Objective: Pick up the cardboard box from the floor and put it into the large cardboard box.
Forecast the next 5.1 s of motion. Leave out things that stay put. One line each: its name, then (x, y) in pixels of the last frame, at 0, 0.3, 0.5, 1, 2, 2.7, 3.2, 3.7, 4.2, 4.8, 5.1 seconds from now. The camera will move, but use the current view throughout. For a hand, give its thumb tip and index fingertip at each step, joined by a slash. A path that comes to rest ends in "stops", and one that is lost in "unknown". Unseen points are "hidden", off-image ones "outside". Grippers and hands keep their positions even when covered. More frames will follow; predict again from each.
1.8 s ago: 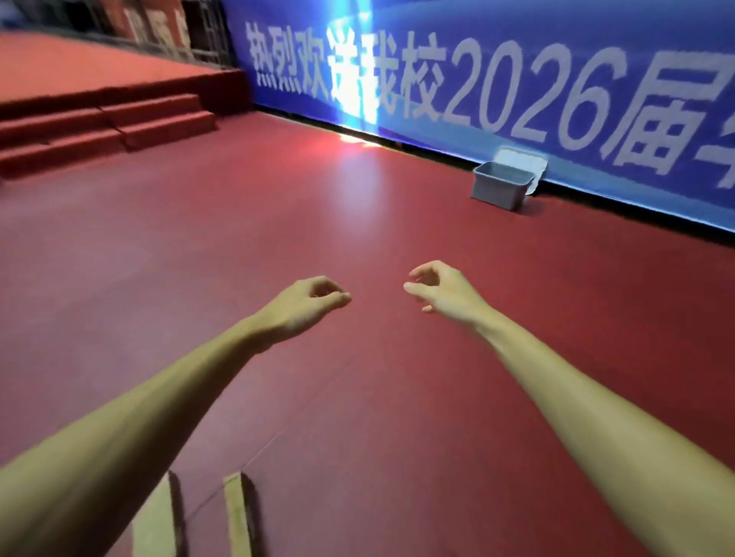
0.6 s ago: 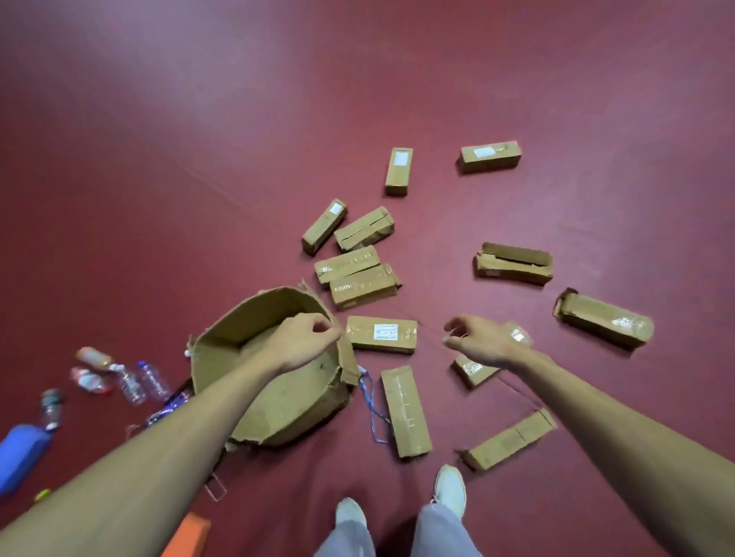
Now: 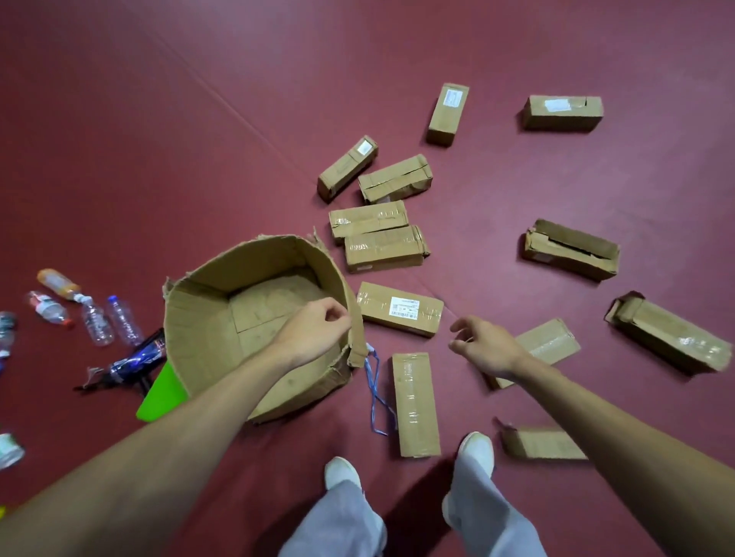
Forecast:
wide cardboard box with shipping label: (400, 309) (400, 309) (400, 309) (399, 311) (448, 315) (435, 315) (449, 323) (405, 280) (370, 255) (226, 309) (248, 328)
long taped cardboard box: (416, 404) (416, 404) (416, 404) (424, 378) (414, 325) (430, 335) (441, 347) (429, 319) (418, 276) (281, 300) (282, 313)
left hand: (351, 314)/(354, 316) (387, 325)/(389, 318) (394, 320)/(394, 310) (391, 313)/(392, 309) (393, 306)/(386, 308) (398, 316)/(393, 319) (412, 313)/(411, 315) (405, 282)/(390, 278) (368, 273)/(338, 262) (248, 340)/(213, 335) (254, 353)/(243, 342)
right hand: (450, 341)/(451, 331) (428, 346)/(429, 336) (417, 348)/(419, 337) (423, 346)/(414, 339) (439, 286)/(440, 282) (444, 294)/(448, 288) (447, 304)/(449, 293) (445, 278)/(451, 269) (413, 279)/(431, 259) (304, 334)/(290, 309) (299, 337)/(282, 325)

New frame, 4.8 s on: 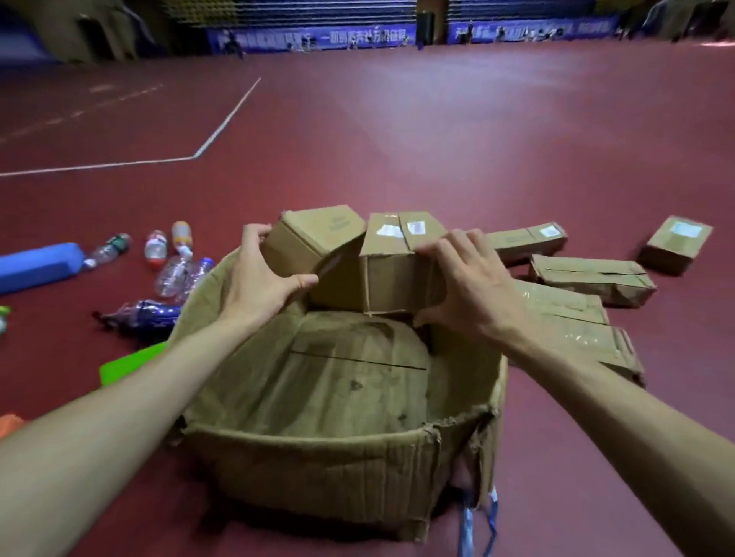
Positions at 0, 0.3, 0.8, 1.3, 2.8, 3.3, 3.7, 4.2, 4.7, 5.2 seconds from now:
wide cardboard box with shipping label: (315, 239) (316, 322) (323, 391) (323, 391) (323, 391) (323, 391) (323, 391) (323, 391) (323, 391) hidden
long taped cardboard box: (402, 262) (377, 320) (405, 375) (405, 375) (405, 375) (405, 375) (405, 375) (405, 375) (405, 375) hidden
plain taped cardboard box: outside outside outside outside outside outside (665, 252) (339, 260) (309, 319) (309, 319)
narrow worn cardboard box: hidden hidden hidden outside hidden outside outside (435, 265) (420, 305) (420, 305)
left hand: (319, 277)/(276, 234) (305, 340)/(302, 311) (438, 305)/(446, 286) outside outside outside (701, 251)/(659, 273) (327, 235)/(315, 262) (317, 278)/(319, 282) (514, 266)/(509, 260)
right hand: (415, 327)/(423, 249) (390, 355)/(375, 315) (528, 299)/(515, 287) outside unknown

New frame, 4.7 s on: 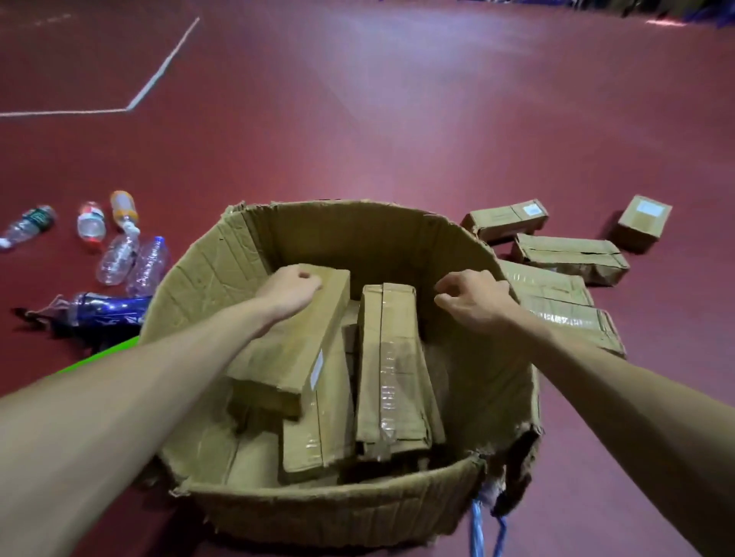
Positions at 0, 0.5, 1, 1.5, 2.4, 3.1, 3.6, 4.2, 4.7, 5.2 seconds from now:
wide taped cardboard box with crumpled end: (574, 327) (574, 327) (574, 327) (574, 327) (560, 330) (602, 339) (603, 300) (560, 218) (524, 113) (364, 183)
cardboard box with split taped seam: (546, 285) (546, 285) (546, 285) (546, 285) (543, 275) (581, 264) (621, 220) (653, 179) (649, 57) (477, 154)
left hand: (319, 274)/(319, 278) (539, 260)/(529, 252) (646, 291)/(630, 292) (599, 264)/(591, 262) (517, 304)/(497, 283) (549, 301)/(535, 300) (559, 271)/(543, 274) (555, 234)/(509, 229) (525, 136)/(480, 159) (352, 195)/(313, 257)
right hand: (437, 288)/(432, 286) (606, 298)/(605, 291) (664, 323)/(662, 319) (639, 263)/(633, 260) (567, 291)/(566, 276) (584, 267)/(591, 270) (627, 221)/(633, 230) (629, 211)/(620, 217) (654, 149)/(635, 151) (514, 235)/(498, 244)

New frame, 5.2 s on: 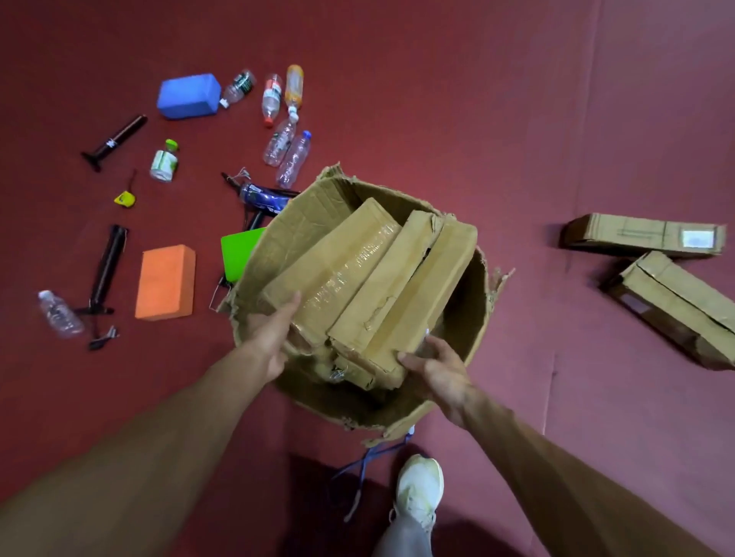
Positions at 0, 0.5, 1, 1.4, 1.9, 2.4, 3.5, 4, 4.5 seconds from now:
wide taped cardboard box with crumpled end: (333, 273) (387, 261) hidden hidden hidden hidden hidden hidden hidden
cardboard box with split taped seam: (404, 296) (432, 304) hidden hidden hidden hidden hidden hidden hidden
slim cardboard box with barcode label: (643, 235) (643, 235) (643, 235) (643, 235) (630, 246) (665, 198) (367, 261) (303, 291) (303, 291)
dented cardboard box with loose flaps: (675, 308) (675, 308) (675, 308) (675, 308) (684, 320) outside (496, 322) (395, 303) (395, 303)
left hand: (305, 295)/(288, 307) (463, 255)/(451, 248) outside (727, 208)/(708, 189) (610, 250)/(627, 217) (695, 202)/(671, 171) (375, 269)/(331, 233) (344, 287)/(339, 266) outside
right hand: (399, 357)/(414, 344) (539, 307)/(543, 303) outside outside (665, 278)/(668, 270) outside (565, 250)/(561, 258) (491, 313)/(490, 313) outside

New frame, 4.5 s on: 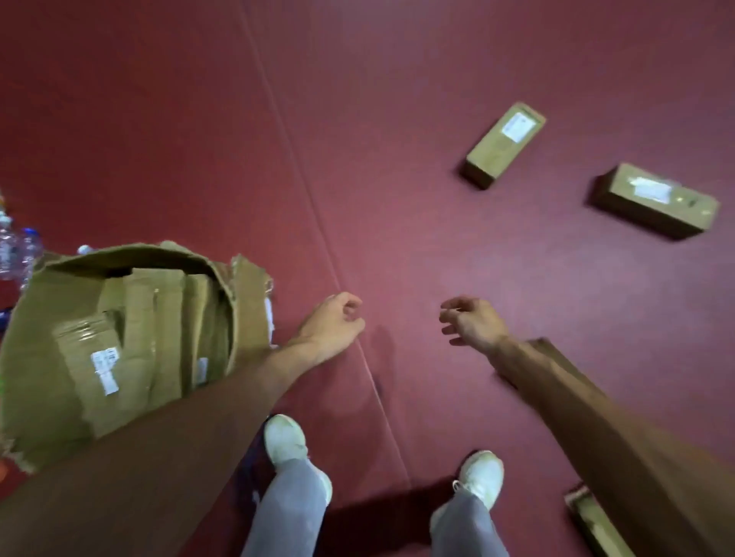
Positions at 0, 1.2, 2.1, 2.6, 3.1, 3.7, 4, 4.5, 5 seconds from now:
open torn cardboard box: (551, 365) (551, 365) (632, 417) (716, 397) (199, 410) outside outside hidden hidden
taped cardboard box with open end flap: (599, 523) (599, 523) (717, 516) outside (305, 418) outside outside hidden hidden
left hand: (361, 322)/(361, 307) (597, 415)/(611, 388) (680, 403)/(669, 394) outside (130, 390)/(134, 378) outside outside (377, 37)/(388, 62) outside
right hand: (442, 316)/(438, 311) (611, 545)/outside (698, 542)/(704, 544) outside (358, 475)/(361, 456) (54, 426)/(61, 395) (78, 414)/(93, 393) outside outside

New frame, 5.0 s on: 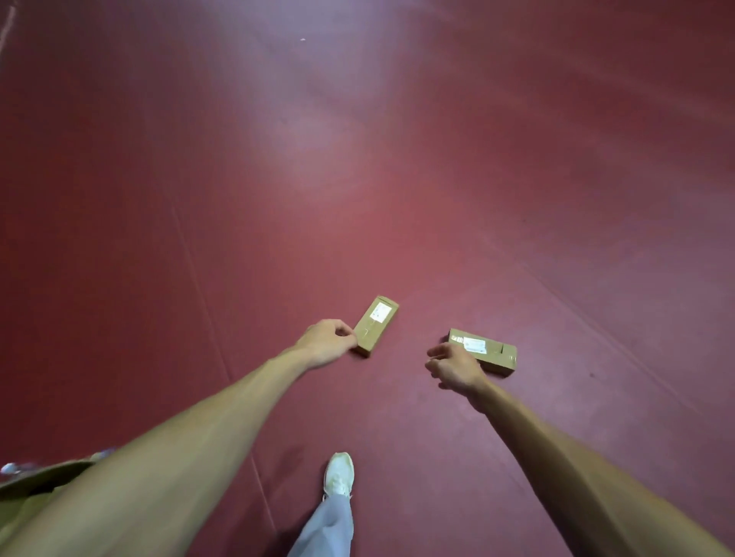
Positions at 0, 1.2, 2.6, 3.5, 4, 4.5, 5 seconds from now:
cardboard box with label and printed side: (374, 325) (374, 325) (428, 318) (422, 276) (341, 271) (293, 363) outside
labelled cardboard box with notched top: (482, 351) (482, 351) (482, 351) (454, 282) (397, 276) (391, 373) outside
left hand: (355, 339)/(359, 337) (378, 283)/(381, 286) (435, 329)/(420, 318) (430, 281)/(414, 274) (352, 287)/(331, 280) (309, 405)/(278, 395) outside
right hand: (426, 365)/(424, 357) (403, 298)/(402, 301) (466, 351)/(463, 356) (463, 287)/(466, 288) (402, 280)/(424, 277) (393, 390)/(421, 357) outside

